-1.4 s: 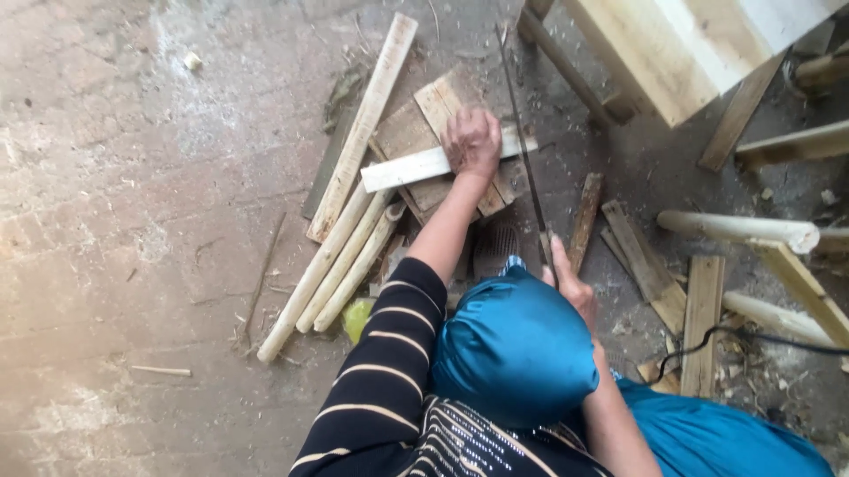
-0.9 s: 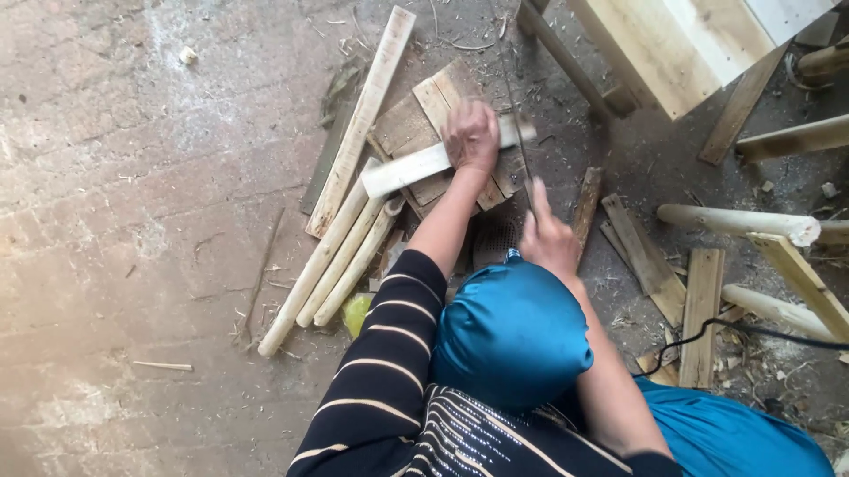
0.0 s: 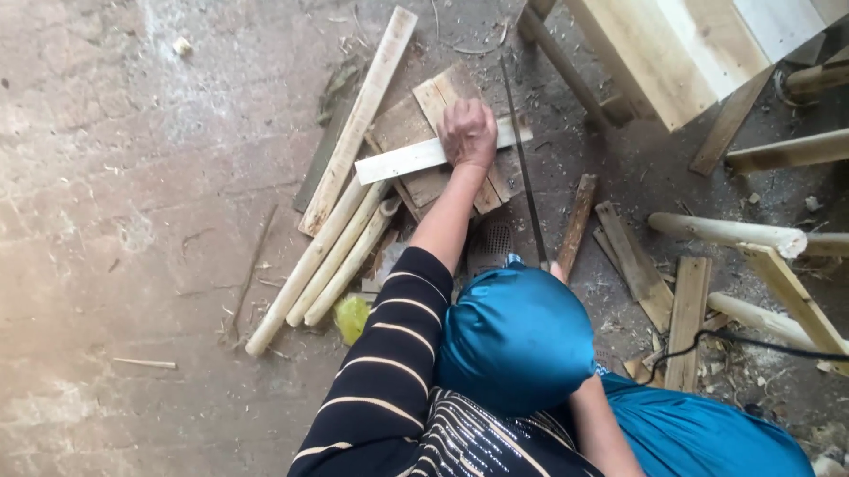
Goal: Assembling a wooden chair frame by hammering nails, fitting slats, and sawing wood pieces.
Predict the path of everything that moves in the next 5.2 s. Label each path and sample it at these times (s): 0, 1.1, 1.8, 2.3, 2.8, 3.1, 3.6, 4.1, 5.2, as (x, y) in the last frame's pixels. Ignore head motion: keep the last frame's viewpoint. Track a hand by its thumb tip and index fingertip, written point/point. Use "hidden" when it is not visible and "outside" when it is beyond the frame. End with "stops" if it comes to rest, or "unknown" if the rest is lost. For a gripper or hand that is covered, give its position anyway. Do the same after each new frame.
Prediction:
hand saw: (527, 179) (526, 165) (525, 175) (506, 122) (506, 132) (518, 175) (528, 170) (535, 165) (515, 113)
left hand: (482, 108)/(479, 111) (482, 101)/(478, 106) (478, 117)/(471, 116) (479, 118)/(473, 120) (477, 116)/(472, 118) (477, 115)/(471, 116) (474, 102)/(468, 103) (490, 158)/(479, 121) (479, 86)/(453, 62)
right hand: (539, 276)/(548, 238) (552, 268)/(565, 227) (547, 305)/(559, 263) (520, 206)/(528, 165) (520, 203)/(528, 162) (542, 299)/(549, 257) (553, 290)/(570, 250) (555, 290)/(573, 255) (540, 222)/(551, 184)

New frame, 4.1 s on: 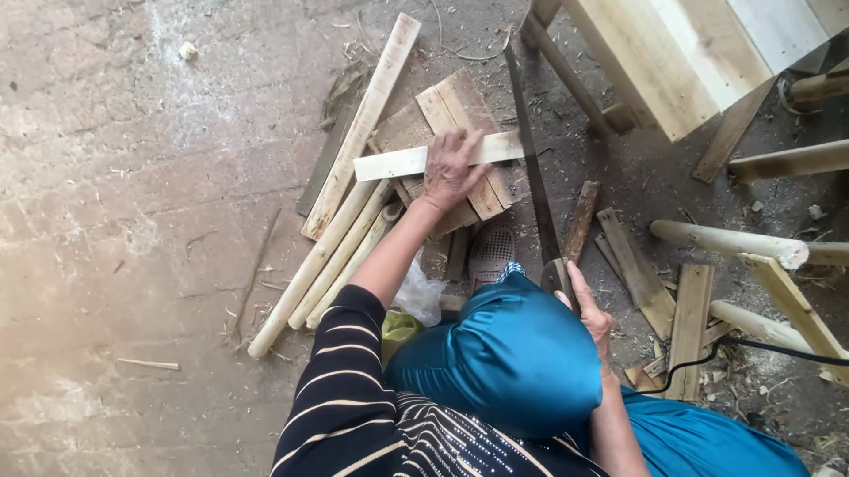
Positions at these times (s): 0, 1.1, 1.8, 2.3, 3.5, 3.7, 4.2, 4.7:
hand saw: (535, 172) (516, 121) (515, 150) (504, 144) (524, 197) (526, 191) (528, 190) (521, 151)
short pale wooden slat: (440, 158) (436, 144) (434, 139) (422, 141) (441, 168) (440, 156) stops
left hand: (491, 165)/(479, 127) (480, 92)/(454, 69) (468, 93)/(443, 73) (454, 91)/(433, 68) (486, 145)/(489, 120) (486, 134)/(488, 123) (484, 147)/(487, 133) (484, 144)/(489, 130)
right hand: (554, 297)/(572, 263) (540, 229)/(551, 192) (541, 254)/(552, 214) (542, 248)/(549, 208) (537, 306)/(558, 266) (547, 303)/(562, 268) (544, 301)/(560, 264) (537, 257)/(550, 220)

